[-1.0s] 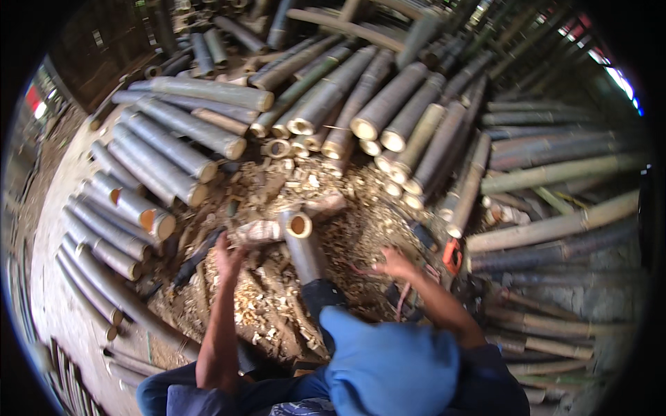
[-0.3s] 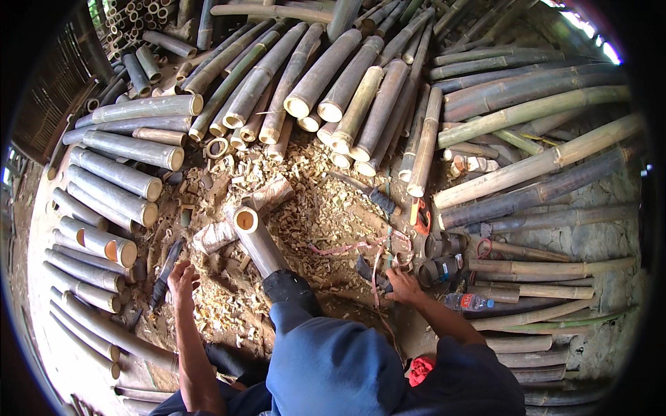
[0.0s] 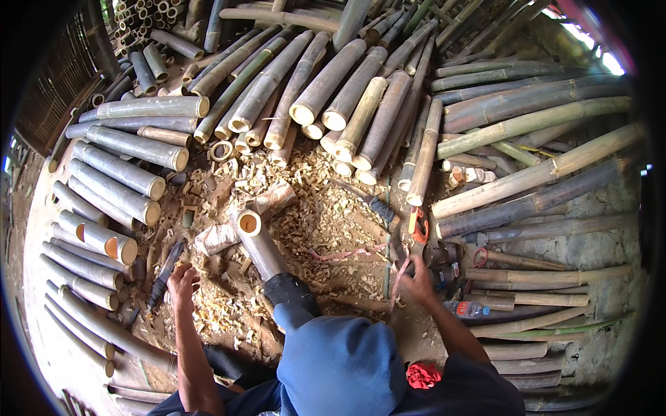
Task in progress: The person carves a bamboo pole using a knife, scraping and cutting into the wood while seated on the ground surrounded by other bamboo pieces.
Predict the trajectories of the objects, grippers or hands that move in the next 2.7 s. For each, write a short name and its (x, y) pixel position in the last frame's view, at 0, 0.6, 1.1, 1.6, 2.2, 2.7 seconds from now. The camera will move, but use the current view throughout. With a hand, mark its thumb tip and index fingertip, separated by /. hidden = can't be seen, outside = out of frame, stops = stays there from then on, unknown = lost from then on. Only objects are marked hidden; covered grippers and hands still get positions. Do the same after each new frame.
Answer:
broad-bladed knife with dark handle: (401, 256) (520, 182) (444, 236) (331, 161) (281, 150) (286, 152)
pink plastic strap: (373, 251) (422, 212) (423, 235) (392, 247) hidden hidden
left hand: (192, 268)/(191, 264) (204, 263)/(204, 259) (195, 263)/(195, 259) (189, 230)/(190, 224) (162, 233)/(162, 227) (188, 239)/(184, 230)
right hand: (400, 276)/(407, 258) (512, 202)/(526, 179) (442, 229)/(433, 235) (339, 160)/(327, 173) (311, 164)/(301, 136) (314, 159)/(308, 137)

